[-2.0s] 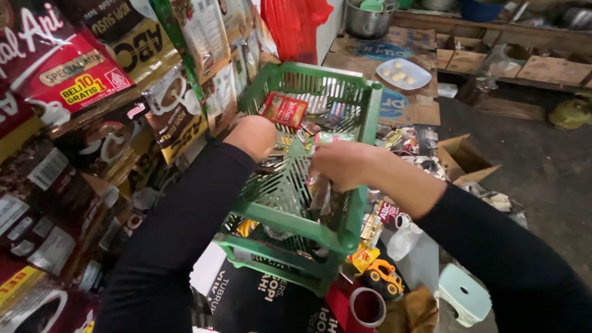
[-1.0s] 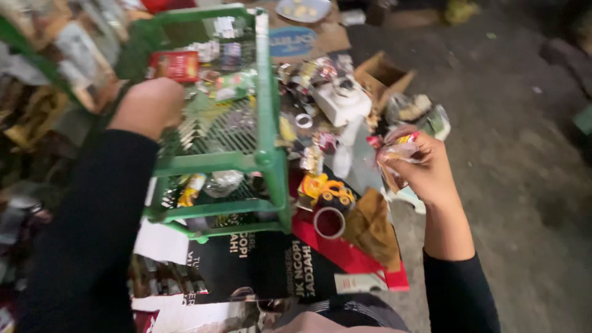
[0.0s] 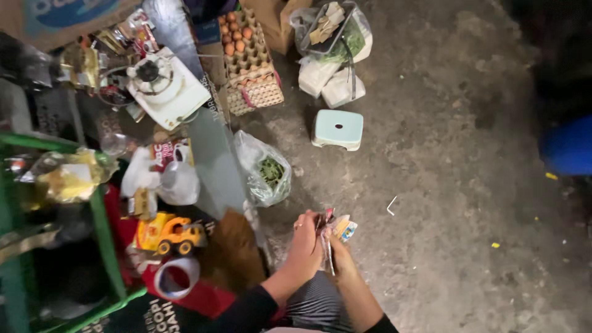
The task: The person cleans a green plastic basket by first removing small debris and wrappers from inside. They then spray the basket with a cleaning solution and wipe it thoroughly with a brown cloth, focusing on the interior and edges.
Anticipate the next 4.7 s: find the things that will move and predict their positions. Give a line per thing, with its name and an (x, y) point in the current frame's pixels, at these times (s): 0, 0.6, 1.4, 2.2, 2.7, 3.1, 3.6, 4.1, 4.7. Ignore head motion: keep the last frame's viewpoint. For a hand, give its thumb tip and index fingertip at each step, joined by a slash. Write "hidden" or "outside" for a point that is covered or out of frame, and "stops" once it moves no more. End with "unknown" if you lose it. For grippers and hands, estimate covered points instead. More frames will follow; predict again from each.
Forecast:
bunch of crumpled wrappers: (335, 233) (334, 224) (289, 183) hidden hidden hidden hidden hidden hidden
left hand: (324, 233)/(319, 212) (329, 207)/(316, 188) (341, 259)/(338, 252) (324, 218)/(318, 208) outside outside outside outside outside
right hand: (329, 233)/(319, 231) (328, 216)/(325, 214) (290, 189)/(294, 177) (319, 154)/(315, 161) (111, 129)/(119, 137) outside outside outside outside

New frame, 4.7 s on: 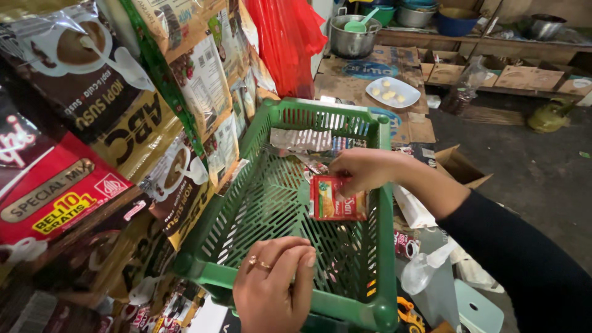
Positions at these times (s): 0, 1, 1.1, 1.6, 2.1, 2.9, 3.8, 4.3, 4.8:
red NutriSari sachets: (338, 198) (315, 141) (319, 134) (468, 194) (496, 268) (421, 249) (435, 253) stops
green sachet: hidden (317, 122) (323, 114) (511, 196) (503, 261) hidden hidden hidden hidden
silver foil pill strip: (300, 140) (292, 115) (294, 99) (460, 225) (514, 244) (430, 233) hidden hidden hidden
small pill blister pack: (346, 145) (346, 145) (346, 145) (346, 145) (346, 145) (346, 145) (346, 145) (333, 137) (491, 251)
left hand: (309, 249)/(306, 250) (306, 255)/(303, 252) (307, 256)/(305, 253) (296, 256)/(293, 259) (269, 259)/(273, 263) (279, 241)/(279, 248) (316, 267)/(311, 261) (310, 270)/(303, 261) (281, 272)/(283, 267)
right hand: (343, 200)/(342, 184) (321, 141)/(317, 125) (329, 135)/(322, 116) (475, 235)/(483, 248) (500, 276)/(512, 269) (418, 250)/(431, 248) (359, 154)/(355, 149) (343, 139)/(343, 133) (496, 255)/(493, 241)

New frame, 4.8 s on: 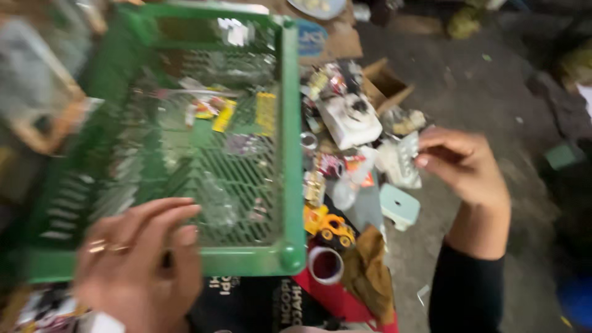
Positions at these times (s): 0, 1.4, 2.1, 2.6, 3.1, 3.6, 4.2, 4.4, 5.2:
small pill blister pack: (408, 157) hidden (357, 211) stops
metal fork: (190, 93) (195, 85) (402, 199) (367, 196) hidden hidden hidden hidden (366, 204)
small yellow and white wrappers: (210, 108) (210, 108) (210, 108) (210, 108) (210, 108) (208, 90) (200, 119) (204, 116) (226, 97)
left hand: (179, 223)/(183, 215) (223, 216)/(207, 208) (176, 237)/(176, 223) (178, 213)/(179, 206) (216, 210)/(206, 203) (223, 215)/(208, 205) (230, 220)/(214, 199) (230, 218)/(216, 198) (224, 214)/(210, 201)
right hand: (412, 160)/(410, 147) (232, 84)/(220, 79) (395, 199)/(403, 188) (365, 197)/(367, 188) (319, 115)/(319, 104) (218, 102)/(224, 85) (214, 121)/(199, 106) (216, 119)/(207, 107) (239, 98)/(234, 89)

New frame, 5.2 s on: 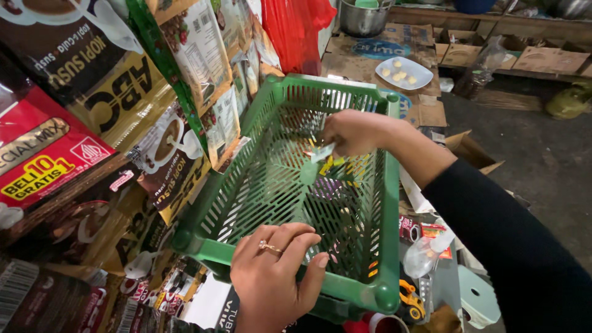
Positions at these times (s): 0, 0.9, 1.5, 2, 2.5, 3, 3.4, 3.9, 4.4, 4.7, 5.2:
small yellow and white wrappers: (324, 154) (318, 163) (317, 162) (322, 156) (498, 209) (525, 309) outside (414, 311) (407, 299) (407, 299) hidden
left hand: (322, 254)/(313, 240) (320, 253)/(313, 241) (320, 251)/(311, 241) (323, 251)/(316, 246) (365, 283)/(359, 299) outside outside outside outside outside outside
right hand: (334, 157)/(331, 149) (338, 166)/(325, 159) (334, 164)/(335, 159) (333, 153)/(333, 154) (504, 217)/(512, 213) (522, 314)/(518, 316) outside (416, 316)/(418, 320) (432, 311)/(427, 310) (460, 326)/(451, 329) outside

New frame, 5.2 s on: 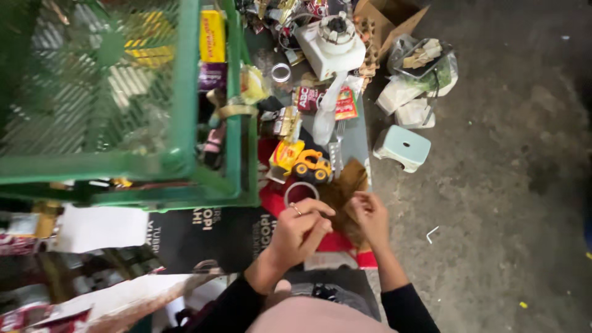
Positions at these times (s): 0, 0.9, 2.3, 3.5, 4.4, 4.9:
green plastic basket rack: (116, 93) (116, 93) (116, 93) (116, 93) (76, 102) (95, 192)
translucent spray bottle: (326, 116) (320, 104) outside (52, 256) (60, 256) outside
brown cloth: (344, 199) (332, 194) (331, 184) outside (77, 13) (80, 55)
left hand: (328, 224)/(325, 229) (330, 116)/(311, 89) (129, 237)/(113, 234) (107, 209)/(95, 214) (124, 236)/(108, 219) (90, 299)/(94, 280)
right hand: (355, 201)/(359, 194) (328, 217)/(339, 205) (351, 192)/(350, 184) outside (134, 17)/(145, 28) unknown

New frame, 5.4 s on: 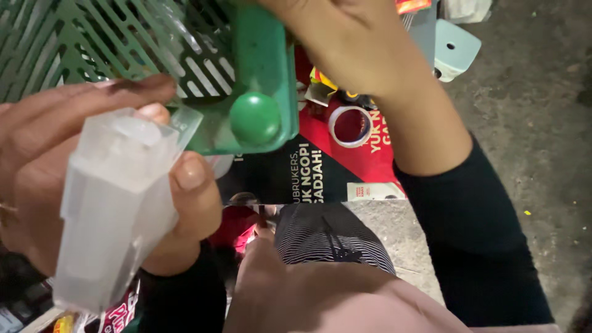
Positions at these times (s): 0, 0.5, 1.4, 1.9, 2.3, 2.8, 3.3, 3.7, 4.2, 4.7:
green plastic basket rack: (148, 56) outside outside outside outside outside outside outside outside outside
translucent spray bottle: (120, 208) (145, 128) (153, 158) (107, 202) (67, 214) (66, 204) (69, 216) (91, 191) (94, 191) (176, 161)
brown cloth: outside outside outside outside outside outside (45, 128) (280, 55) (350, 120) (341, 43)
left hand: (180, 160)/(143, 125) (186, 95)/(142, 77) (121, 170)/(103, 152) (96, 194)/(92, 158) (59, 203)/(44, 162) (34, 195)/(67, 149) (74, 182)/(19, 112) (87, 165)/(80, 138) (93, 161)/(73, 133) (193, 157)/(184, 155)

